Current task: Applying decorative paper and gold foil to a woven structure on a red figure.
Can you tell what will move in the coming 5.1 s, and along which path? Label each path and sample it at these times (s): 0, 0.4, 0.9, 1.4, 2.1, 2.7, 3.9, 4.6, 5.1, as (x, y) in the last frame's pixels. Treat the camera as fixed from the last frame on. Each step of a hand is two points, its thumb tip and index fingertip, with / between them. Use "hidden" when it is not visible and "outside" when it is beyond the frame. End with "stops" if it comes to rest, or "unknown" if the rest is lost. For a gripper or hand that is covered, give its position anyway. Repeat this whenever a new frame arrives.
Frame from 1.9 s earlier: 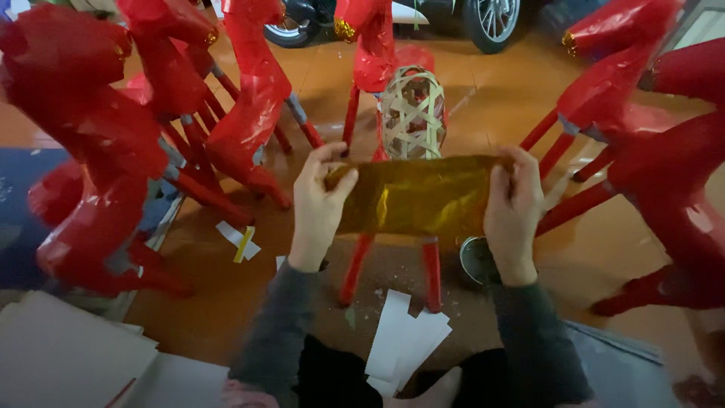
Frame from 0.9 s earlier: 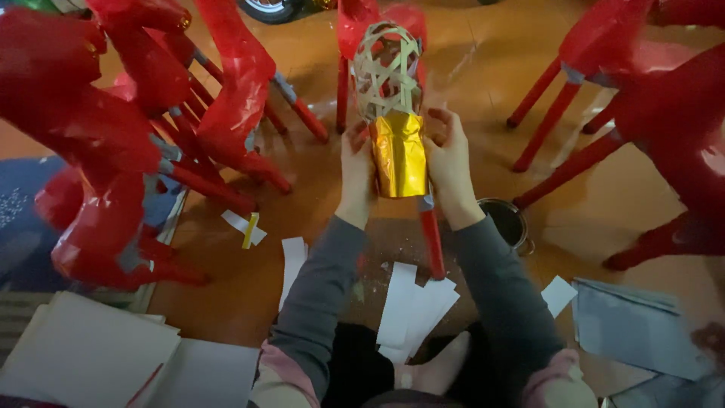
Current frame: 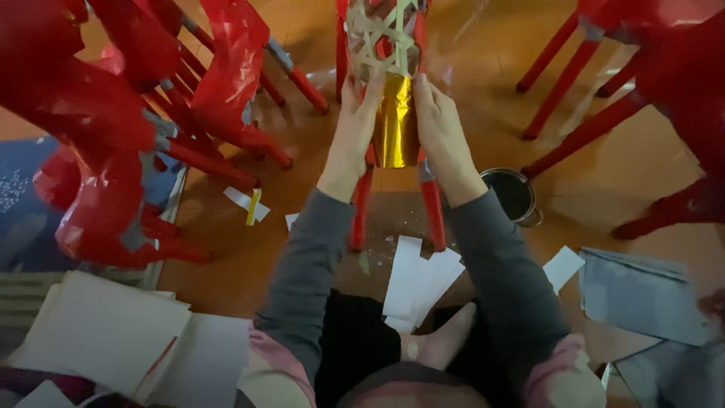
gold foil sheet: (395, 122) (399, 131) (396, 133) (396, 132) (383, 96) (373, 118) (348, 174) (357, 174) (354, 166)
red paper horse with woven bamboo head: (391, 96) (393, 104) (392, 105) (395, 105) (393, 109) (371, 110) (334, 134) (339, 133) (334, 125)
left hand: (377, 80)/(366, 64) (388, 81)/(362, 71) (403, 89)/(364, 69) (398, 83)/(369, 83) (368, 50)/(374, 55) (340, 72)/(339, 82) (305, 154)/(304, 177) (323, 157)/(316, 176) (317, 161)/(311, 177)
right hand: (421, 79)/(403, 102) (425, 91)/(403, 113) (421, 92)/(401, 113) (422, 85)/(416, 77) (445, 143)/(436, 123) (393, 147)/(405, 117) (365, 199)/(363, 188) (367, 180)/(377, 178) (380, 191)/(379, 167)

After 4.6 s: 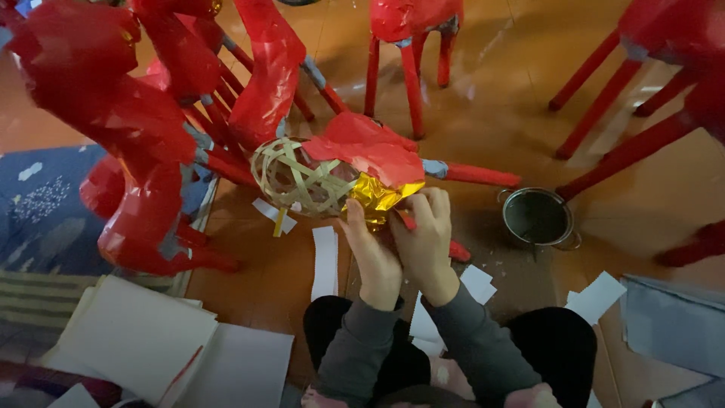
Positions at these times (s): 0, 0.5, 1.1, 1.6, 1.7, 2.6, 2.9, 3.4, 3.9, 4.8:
gold foil sheet: (377, 198) (377, 190) (366, 186) (361, 187) (360, 188) (359, 185) (360, 185) (360, 183) (360, 178) (419, 135)
red paper horse with woven bamboo head: (360, 159) (358, 150) (351, 148) (344, 147) (344, 147) (348, 148) (349, 148) (351, 148) (343, 146) (416, 115)
left hand: (344, 184)/(336, 198) (337, 187)/(331, 197) (328, 185)/(325, 179) (316, 176)/(309, 194) (314, 180)/(310, 197) (321, 181)/(316, 193) (318, 176)/(312, 195) (317, 171)/(315, 191) (314, 169)/(310, 182) (409, 134)/(400, 118)
right hand: (388, 205)/(398, 204) (402, 221)/(400, 194) (363, 207)/(369, 197) (358, 200)/(363, 160) (355, 214)/(363, 157) (375, 202)/(377, 199) (379, 204)/(379, 193) (373, 207)/(378, 190) (368, 195)/(357, 135) (435, 145)/(457, 70)

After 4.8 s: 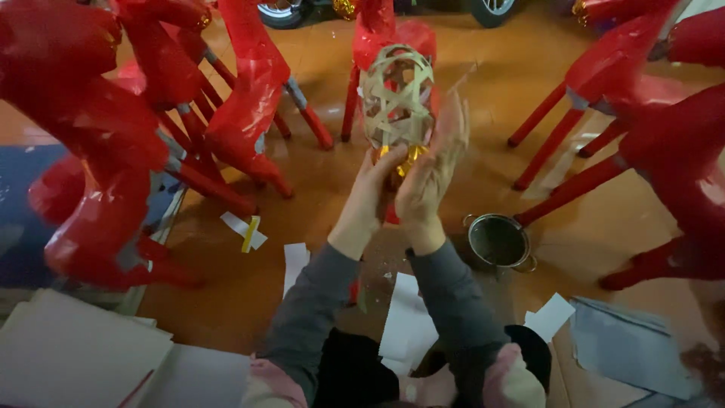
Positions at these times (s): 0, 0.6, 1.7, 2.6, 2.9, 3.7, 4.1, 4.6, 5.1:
gold foil sheet: (402, 159) (408, 179) (406, 191) (403, 188) (407, 189) (405, 205) stops
red paper horse with woven bamboo head: (400, 142) (408, 173) (404, 177) (403, 173) (405, 174) (395, 205) stops
white paper strip: (399, 316) (399, 316) (399, 316) (399, 316) (399, 316) (399, 316) (399, 316) (396, 321) (378, 308)
thin dark glue brush: (496, 269) (496, 269) (496, 269) (496, 269) (496, 269) (496, 269) (496, 269) (483, 264) (466, 274)
left hand: (397, 154)/(387, 142) (373, 150)/(395, 134) (400, 206)/(393, 181) (398, 205)/(375, 153) (398, 211)/(395, 210) (346, 283)/(339, 277) (378, 358)/(370, 355) (387, 355)/(372, 349) (380, 349)/(367, 348)
right hand: (426, 157)/(445, 100) (398, 78)/(395, 70) (408, 224)/(426, 145) (409, 203)/(429, 159) (415, 211)/(433, 161) (436, 281)/(438, 262) (424, 369)/(423, 357) (494, 288)/(491, 283) (478, 305)/(475, 304)

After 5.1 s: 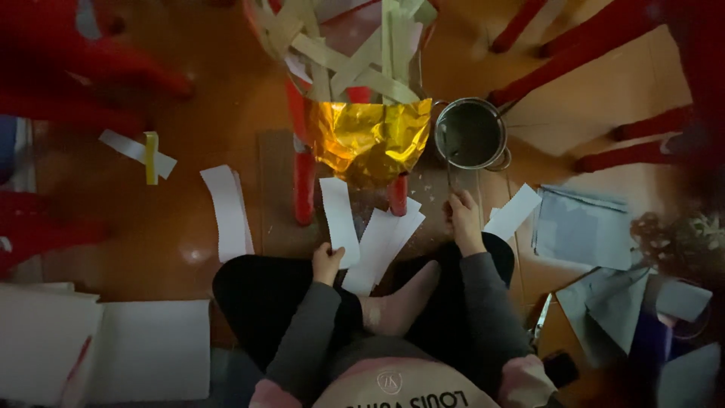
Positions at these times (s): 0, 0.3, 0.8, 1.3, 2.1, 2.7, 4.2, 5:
white paper strip: (340, 222) (339, 224) (319, 218) (318, 207) (331, 208) (328, 202) (346, 224) (360, 272)
thin dark glue brush: (450, 178) (442, 197) (329, 207) (333, 244) (336, 222) (337, 178) (507, 198) (507, 198)
left hand: (346, 248)/(333, 245) (344, 241)/(333, 241) (337, 231)/(330, 237) (338, 231)/(335, 235) (342, 228)/(339, 233) (338, 222)/(333, 227) (338, 233)/(347, 229) (314, 235)/(331, 221)
right hand: (453, 196)/(450, 194) (457, 220)/(455, 231) (378, 229)/(368, 218) (391, 269)/(383, 257) (390, 256)/(378, 238) (369, 207)/(363, 196) (459, 258)/(458, 246) (395, 186)/(360, 180)

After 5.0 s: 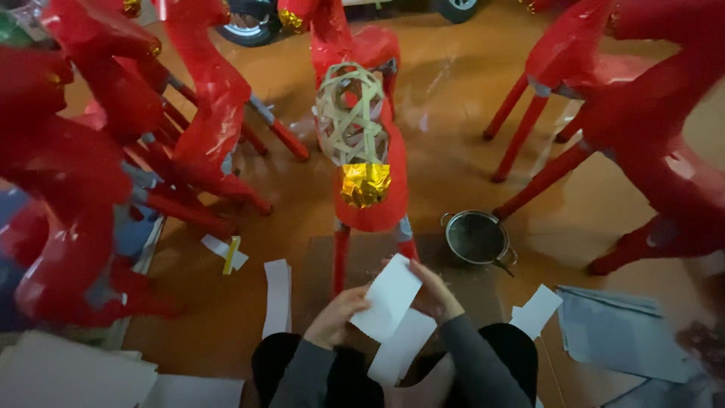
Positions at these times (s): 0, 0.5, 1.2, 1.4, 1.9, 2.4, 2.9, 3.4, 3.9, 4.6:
gold foil sheet: (366, 184) (366, 184) (363, 171) (361, 175) (357, 169) (348, 175) (357, 176) (347, 177) (349, 183) (356, 182)
red paper horse with woven bamboo head: (368, 170) (368, 170) (363, 151) (361, 154) (359, 152) (357, 157) (362, 159) (357, 162) (355, 167) (360, 168)
white paper strip: (387, 298) (362, 200) (363, 167) (363, 168) (366, 156) (355, 153) (345, 155) (321, 154) (315, 152) (329, 143)
left hand: (357, 299)/(369, 292) (328, 196)/(344, 184) (314, 141)/(329, 149) (313, 140)/(330, 149) (385, 159)/(338, 135) (374, 150)/(341, 124) (378, 160)/(340, 136) (364, 162)/(343, 142) (300, 164)/(286, 141) (345, 151)/(350, 149)
right hand: (415, 261)/(391, 260) (407, 179)/(375, 175) (399, 137)/(372, 139) (390, 134)/(370, 139) (387, 149)/(381, 129) (373, 159)/(393, 134) (371, 164)/(404, 114) (354, 152)/(372, 103) (359, 139)/(372, 103) (360, 142)/(371, 105)

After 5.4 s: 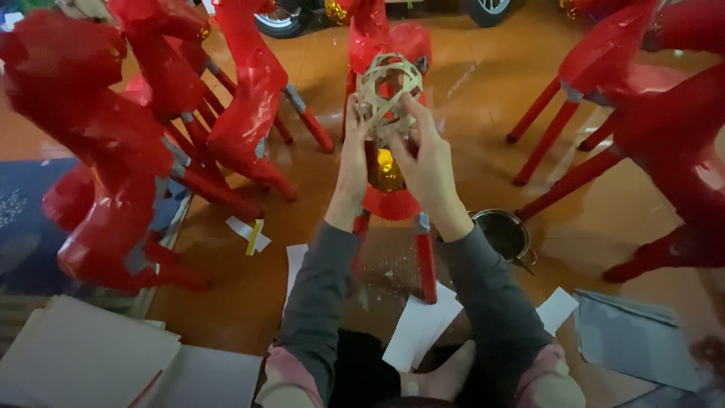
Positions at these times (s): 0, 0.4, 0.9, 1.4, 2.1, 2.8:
gold foil sheet: (386, 168) (382, 178) (389, 177) (390, 182) (397, 189) (456, 194)
red paper horse with woven bamboo head: (389, 156) (387, 162) (393, 160) (394, 161) (394, 175) (439, 178)
left hand: (381, 122)/(352, 94) (337, 100)/(326, 73) (344, 127)/(361, 107) (343, 117)/(355, 93) (320, 152)/(303, 131) (345, 333)/(342, 326)
right hand: (391, 133)/(405, 91) (393, 151)/(402, 106) (396, 84)/(406, 43) (394, 97)/(393, 61) (467, 144)/(480, 123) (388, 219)/(391, 217)

